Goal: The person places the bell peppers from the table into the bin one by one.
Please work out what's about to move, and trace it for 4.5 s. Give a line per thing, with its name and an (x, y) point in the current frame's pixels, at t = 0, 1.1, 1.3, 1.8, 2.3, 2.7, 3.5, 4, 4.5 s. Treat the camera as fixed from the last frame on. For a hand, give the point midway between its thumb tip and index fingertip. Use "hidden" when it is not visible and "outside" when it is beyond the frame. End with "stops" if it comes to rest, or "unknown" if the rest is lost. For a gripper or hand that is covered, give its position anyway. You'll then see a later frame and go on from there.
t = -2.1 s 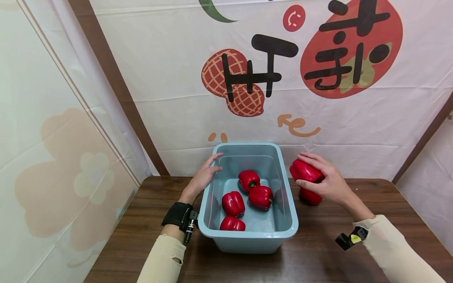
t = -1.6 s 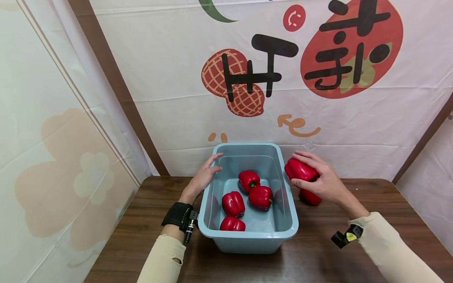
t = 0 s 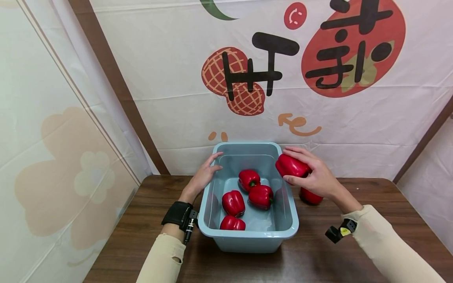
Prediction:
red bell pepper: (292, 167) (282, 168) (279, 170) (273, 172) (268, 174) (264, 180) (260, 182) stops
right hand: (276, 165) (265, 168) (262, 169) (256, 171) (250, 175) (248, 180) (245, 181) stops

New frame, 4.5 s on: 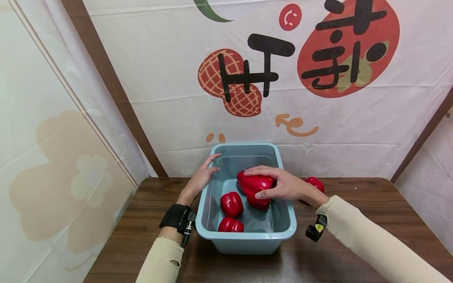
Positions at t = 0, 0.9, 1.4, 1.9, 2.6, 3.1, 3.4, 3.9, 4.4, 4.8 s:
red bell pepper: (256, 185) (256, 189) (255, 191) (255, 193) (255, 197) (256, 198) (263, 223) stops
right hand: (242, 185) (242, 192) (241, 194) (241, 196) (240, 200) (240, 203) (240, 201) (240, 199) (242, 195) (245, 191)

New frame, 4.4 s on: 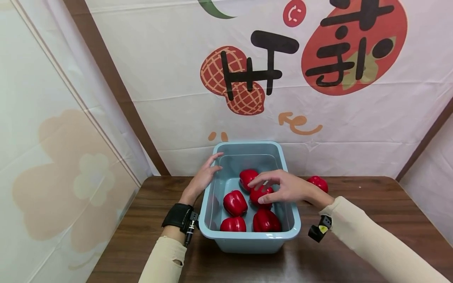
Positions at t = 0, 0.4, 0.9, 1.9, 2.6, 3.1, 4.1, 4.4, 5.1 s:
right hand: (245, 194) (248, 190) (261, 183) (284, 175) (292, 174) (300, 171) (305, 175) (304, 177) (300, 180)

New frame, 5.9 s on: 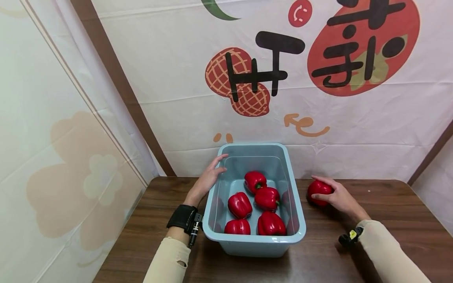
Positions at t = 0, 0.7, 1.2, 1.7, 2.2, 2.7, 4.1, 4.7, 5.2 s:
right hand: (304, 185) (304, 185) (303, 185) (303, 184) (306, 182) (306, 180) (305, 177) stops

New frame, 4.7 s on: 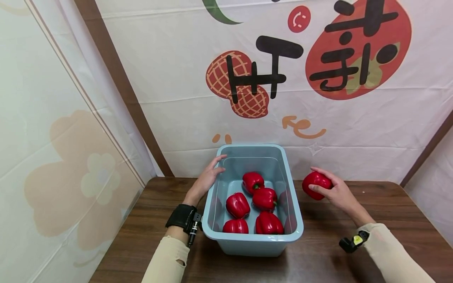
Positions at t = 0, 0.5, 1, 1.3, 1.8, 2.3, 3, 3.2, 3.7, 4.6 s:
red bell pepper: (316, 186) (316, 185) (316, 185) (316, 184) (316, 181) (316, 179) (316, 176) (316, 176) (316, 174) (314, 173)
right hand: (302, 176) (301, 176) (302, 176) (302, 174) (301, 173) (302, 170) (302, 168) (302, 168) stops

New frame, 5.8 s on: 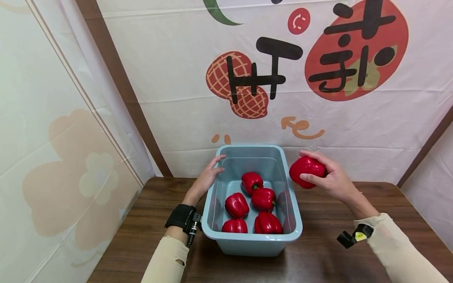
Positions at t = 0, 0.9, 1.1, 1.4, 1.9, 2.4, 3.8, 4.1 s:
red bell pepper: (306, 172) (299, 174) (297, 174) (295, 175) (290, 178) (284, 182) (273, 188) (272, 188)
right hand: (292, 164) (284, 167) (282, 168) (280, 169) (275, 172) (268, 177) (257, 182) (255, 183)

